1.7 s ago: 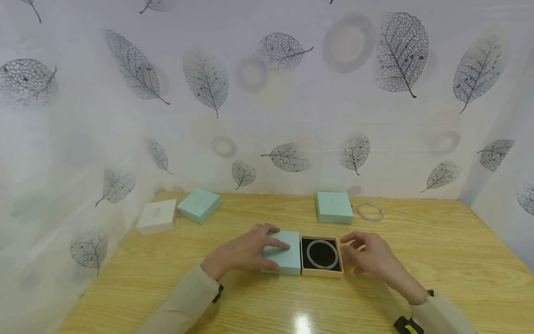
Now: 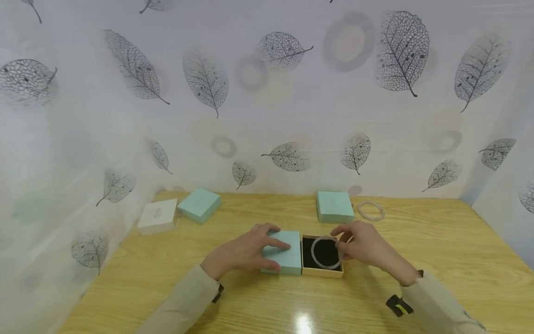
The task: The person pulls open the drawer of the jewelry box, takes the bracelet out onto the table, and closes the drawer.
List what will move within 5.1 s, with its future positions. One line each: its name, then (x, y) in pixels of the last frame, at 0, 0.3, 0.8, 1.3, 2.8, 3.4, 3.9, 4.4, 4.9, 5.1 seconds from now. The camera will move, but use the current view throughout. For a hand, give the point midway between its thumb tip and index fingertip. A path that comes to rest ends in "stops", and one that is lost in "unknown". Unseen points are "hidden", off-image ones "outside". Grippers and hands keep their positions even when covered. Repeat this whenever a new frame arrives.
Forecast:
pale translucent bangle bracelet: (326, 252) (327, 252) (327, 250) (321, 232) (306, 220) (301, 211) stops
right hand: (334, 243) (335, 243) (336, 240) (331, 226) (313, 214) (309, 212) (308, 214) (307, 215) (314, 219) (329, 233)

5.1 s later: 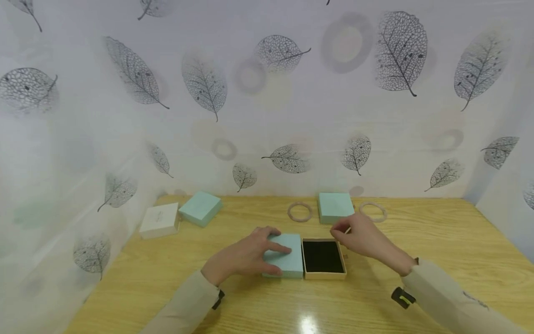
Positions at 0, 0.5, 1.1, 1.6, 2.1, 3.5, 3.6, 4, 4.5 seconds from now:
right hand: (330, 234) (342, 250) (339, 252) (339, 250) (338, 249) (335, 250) (334, 250) (331, 251) (329, 250)

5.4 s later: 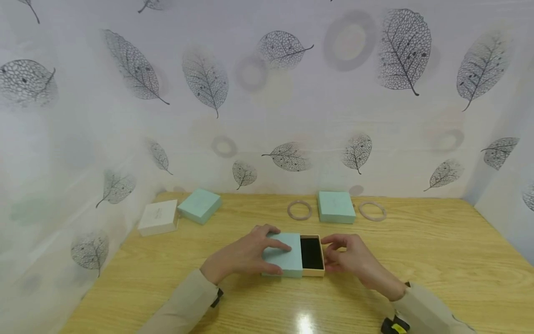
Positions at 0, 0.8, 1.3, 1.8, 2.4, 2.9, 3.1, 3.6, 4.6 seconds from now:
light blue jewelry box with drawer: (291, 255) (289, 254) (288, 254) (287, 255) (285, 254) (283, 254) (283, 254) (283, 254) (277, 241)
right hand: (324, 249) (317, 249) (315, 249) (313, 248) (308, 248) (305, 249) (304, 249) (302, 248) (333, 245)

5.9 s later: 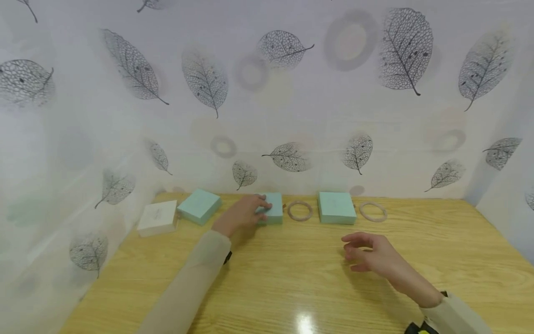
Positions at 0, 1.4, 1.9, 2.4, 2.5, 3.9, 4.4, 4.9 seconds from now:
light blue jewelry box with drawer: (199, 206) (199, 206) (200, 206) (230, 248) (231, 249) (254, 260) (271, 267) (283, 270)
left hand: (270, 213) (249, 208) (213, 226) (236, 234) (237, 233) (254, 262) (272, 272) (284, 276)
right hand: (345, 247) (346, 246) (343, 248) (343, 250) (343, 251) (331, 259) (318, 264) (304, 268)

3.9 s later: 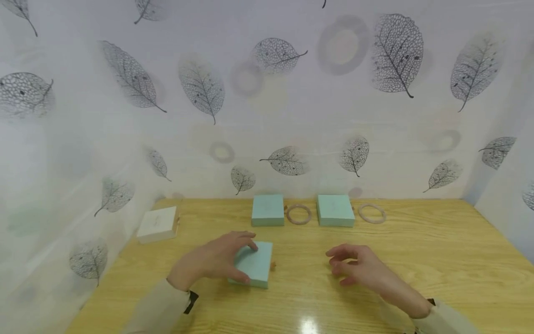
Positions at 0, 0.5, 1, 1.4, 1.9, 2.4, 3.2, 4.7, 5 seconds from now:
light blue jewelry box with drawer: (252, 263) (269, 270) (281, 273) (282, 272) (283, 271) (283, 271) (284, 271) (289, 271) (289, 272)
left hand: (253, 266) (270, 276) (282, 280) (283, 278) stops
right hand: (330, 262) (317, 267) (303, 271) (301, 271) (301, 267) (304, 265) (308, 264) (319, 264) (320, 265)

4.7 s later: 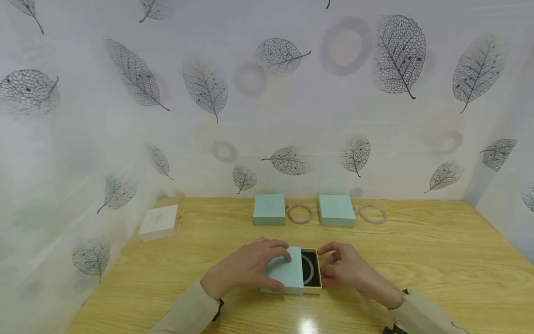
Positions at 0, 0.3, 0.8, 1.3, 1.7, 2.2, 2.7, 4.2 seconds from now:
right hand: (320, 263) (321, 264) (322, 263) (325, 263) (325, 264) (328, 264) (330, 265) (334, 265)

